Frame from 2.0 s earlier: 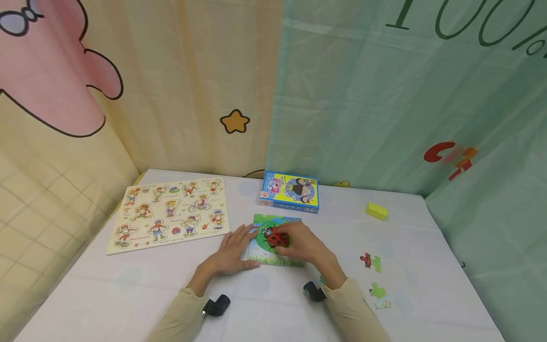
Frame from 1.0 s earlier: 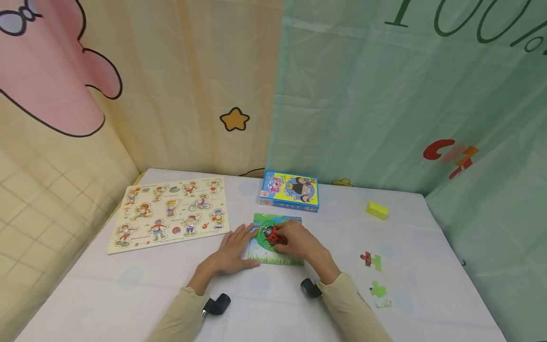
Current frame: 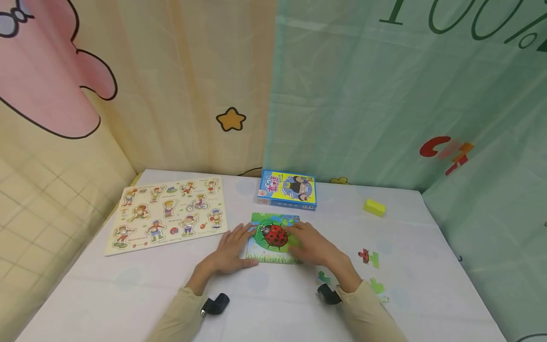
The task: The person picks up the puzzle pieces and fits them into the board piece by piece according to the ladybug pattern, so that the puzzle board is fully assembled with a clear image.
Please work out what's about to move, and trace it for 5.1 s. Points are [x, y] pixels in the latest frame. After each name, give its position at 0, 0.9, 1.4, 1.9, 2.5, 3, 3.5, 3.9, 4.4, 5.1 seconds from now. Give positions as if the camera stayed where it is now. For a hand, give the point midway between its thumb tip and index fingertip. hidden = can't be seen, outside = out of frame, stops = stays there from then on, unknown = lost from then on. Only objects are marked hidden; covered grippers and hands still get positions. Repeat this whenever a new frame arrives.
red and green puzzle piece: [369, 257] [369, 257] [370, 257] [370, 259] [365, 253] [343, 240] [311, 227] [294, 226] stops
right hand: [284, 241] [347, 252] [366, 261] [366, 261] [361, 256] [341, 241] [307, 229] [291, 231] stops

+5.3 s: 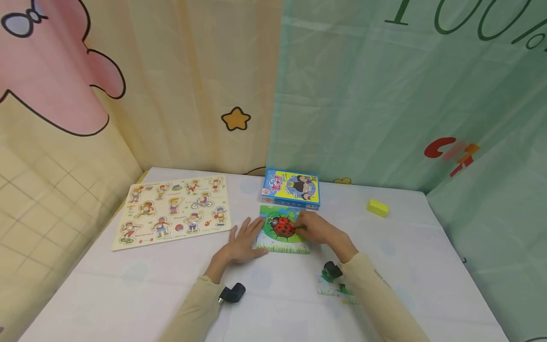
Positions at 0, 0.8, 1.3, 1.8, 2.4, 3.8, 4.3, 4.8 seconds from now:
dark green and grass corner puzzle piece: [327, 284] [327, 284] [327, 284] [326, 284] [324, 281] [269, 239] stops
right hand: [292, 231] [306, 250] [320, 282] [319, 289] [316, 285] [263, 240] stops

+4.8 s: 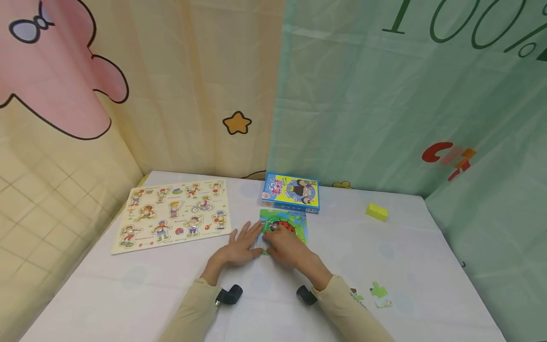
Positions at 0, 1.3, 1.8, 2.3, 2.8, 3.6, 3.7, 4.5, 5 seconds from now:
puzzle piece with ladybug legs: [356, 297] [356, 297] [356, 297] [356, 297] [356, 297] [349, 294] [349, 294] [343, 284] [320, 268]
right hand: [263, 247] [263, 247] [264, 247] [277, 249] [318, 278] [343, 299] [343, 299] [335, 287] [310, 271]

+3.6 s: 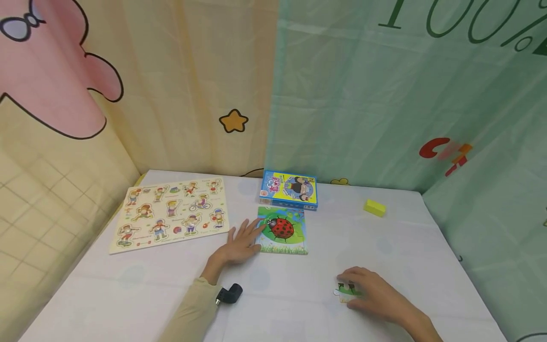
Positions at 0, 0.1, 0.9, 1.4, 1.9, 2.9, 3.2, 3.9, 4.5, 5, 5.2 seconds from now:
puzzle piece with ladybug legs: [346, 291] [346, 291] [340, 281] [317, 265] [290, 246] [280, 241] stops
right hand: [341, 295] [341, 295] [333, 284] [308, 268] [284, 252] [273, 249] [272, 250] [272, 250] [286, 239] [339, 260] [355, 275]

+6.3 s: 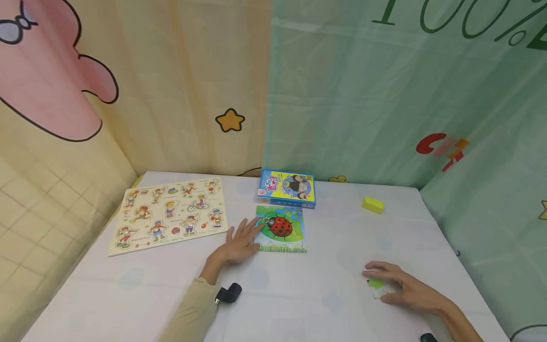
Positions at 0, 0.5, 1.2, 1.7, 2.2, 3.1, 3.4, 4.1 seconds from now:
light green and white corner puzzle piece: [377, 288] [377, 289] [362, 275] [319, 248] [298, 239] [296, 241] [296, 241] hidden
right hand: [372, 288] [372, 292] [354, 278] [315, 252] [293, 242] [291, 246] [290, 246] unknown

